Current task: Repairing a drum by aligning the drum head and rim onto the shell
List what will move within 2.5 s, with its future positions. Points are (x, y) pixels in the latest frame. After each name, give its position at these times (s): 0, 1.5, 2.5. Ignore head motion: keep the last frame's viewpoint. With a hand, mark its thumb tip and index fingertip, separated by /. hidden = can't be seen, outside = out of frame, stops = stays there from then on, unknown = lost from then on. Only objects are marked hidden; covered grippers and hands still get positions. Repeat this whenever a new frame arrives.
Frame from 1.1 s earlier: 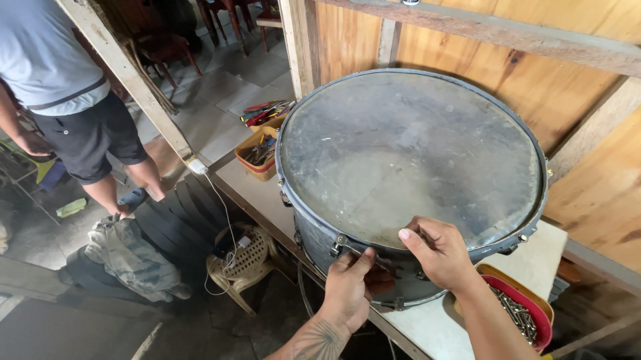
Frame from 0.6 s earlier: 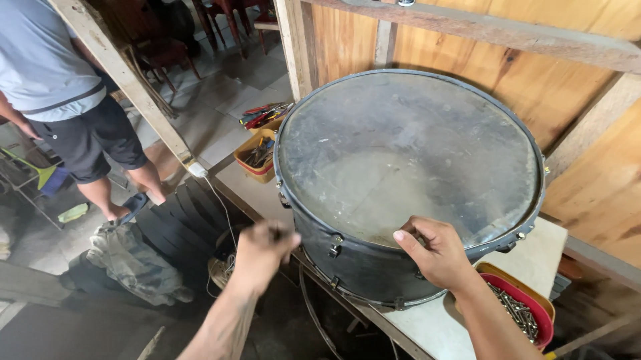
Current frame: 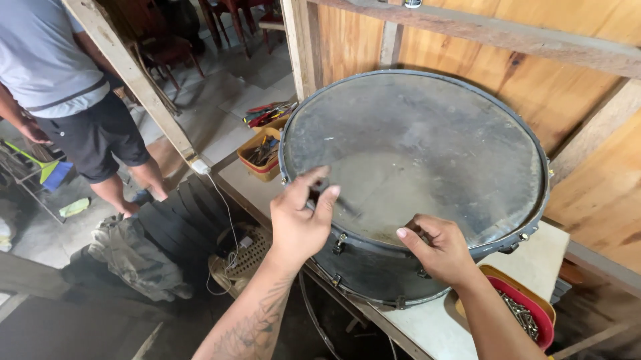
small metal wrench: (330, 198) (337, 261) (328, 211)
left hand: (331, 186)/(325, 167) (342, 277)/(342, 277) (325, 181)/(323, 172)

